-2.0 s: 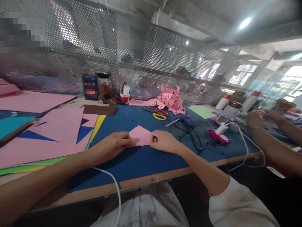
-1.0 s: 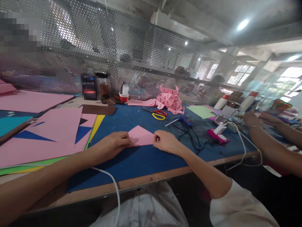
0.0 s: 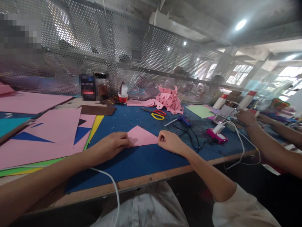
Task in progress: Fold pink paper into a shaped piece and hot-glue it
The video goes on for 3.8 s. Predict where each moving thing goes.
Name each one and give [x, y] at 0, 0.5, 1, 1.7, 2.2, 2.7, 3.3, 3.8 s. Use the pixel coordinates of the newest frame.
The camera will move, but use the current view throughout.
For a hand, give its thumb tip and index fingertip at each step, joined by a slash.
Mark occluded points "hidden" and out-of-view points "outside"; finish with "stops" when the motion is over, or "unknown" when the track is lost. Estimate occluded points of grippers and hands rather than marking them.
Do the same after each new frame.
left hand: [129, 145]/[132, 148] [128, 144]/[132, 148] [129, 144]/[132, 148] [129, 144]/[132, 148] [129, 144]/[132, 148] [129, 144]/[133, 148] [129, 145]/[133, 148] [137, 143]/[136, 144]
right hand: [160, 142]/[160, 142] [163, 142]/[162, 142] [170, 140]/[169, 141] [158, 142]/[158, 142] [163, 141]/[162, 142] [168, 137]/[168, 138] [144, 144]/[142, 143] [143, 144]/[142, 144]

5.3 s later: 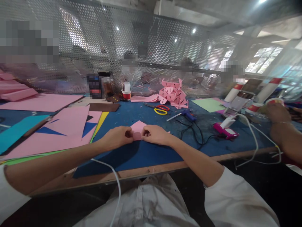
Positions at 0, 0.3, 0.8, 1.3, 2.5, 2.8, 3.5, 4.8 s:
left hand: [132, 139]/[131, 138] [129, 138]/[126, 139] [125, 139]/[122, 140] [122, 140]/[120, 140] [115, 141]/[112, 142] [114, 141]/[110, 142] [104, 142]/[102, 144] [121, 140]/[122, 141]

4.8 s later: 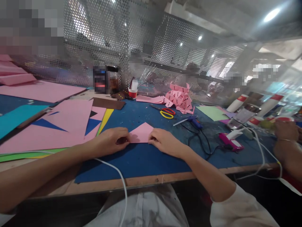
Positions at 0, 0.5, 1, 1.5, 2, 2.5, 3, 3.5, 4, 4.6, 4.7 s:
right hand: [150, 142]/[150, 142] [150, 142]/[150, 143] [150, 140]/[152, 141] [150, 141]/[153, 141] [150, 141]/[153, 141] [150, 141]/[153, 141] [152, 141]/[155, 142] [159, 141]/[162, 142] [165, 141]/[167, 142] [167, 141]/[169, 142] [167, 141]/[170, 142]

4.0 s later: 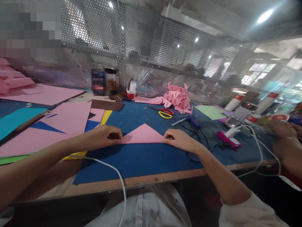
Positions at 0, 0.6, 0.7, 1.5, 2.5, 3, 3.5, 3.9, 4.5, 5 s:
left hand: [123, 142]/[121, 142] [123, 142]/[122, 143] [125, 144]/[125, 143] [139, 140]/[135, 142] [138, 140]/[133, 142] [138, 140]/[133, 141] [138, 140]/[136, 141] [139, 140]/[146, 142] [137, 143]/[145, 145] [138, 143]/[145, 145]
right hand: [163, 141]/[166, 142] [166, 140]/[168, 142] [166, 140]/[168, 142] [166, 140]/[168, 142] [168, 140]/[171, 142] [172, 140]/[174, 141] [172, 140]/[174, 141] [172, 140]/[174, 141] [172, 140]/[174, 141] [159, 139]/[157, 140]

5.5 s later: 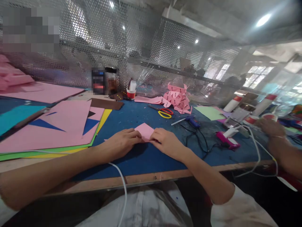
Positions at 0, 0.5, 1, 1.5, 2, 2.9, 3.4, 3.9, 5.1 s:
right hand: [151, 141]/[151, 142] [149, 140]/[149, 141] [149, 141]/[149, 140] [156, 140]/[155, 141] [162, 141]/[161, 141] [168, 141]/[167, 141] [170, 141]/[169, 141] [171, 141]/[170, 141] [148, 140]/[147, 140]

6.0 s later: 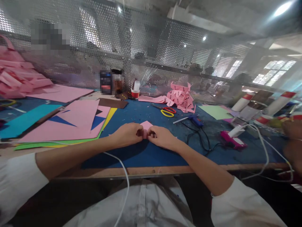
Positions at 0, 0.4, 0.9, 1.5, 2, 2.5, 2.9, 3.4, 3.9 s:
left hand: [141, 135]/[141, 136] [138, 136]/[139, 136] [132, 136]/[132, 136] [125, 136]/[124, 137] [123, 136]/[121, 137] [122, 136]/[121, 137] [121, 136]/[119, 137] [115, 136]/[114, 137] [115, 132]/[117, 132]

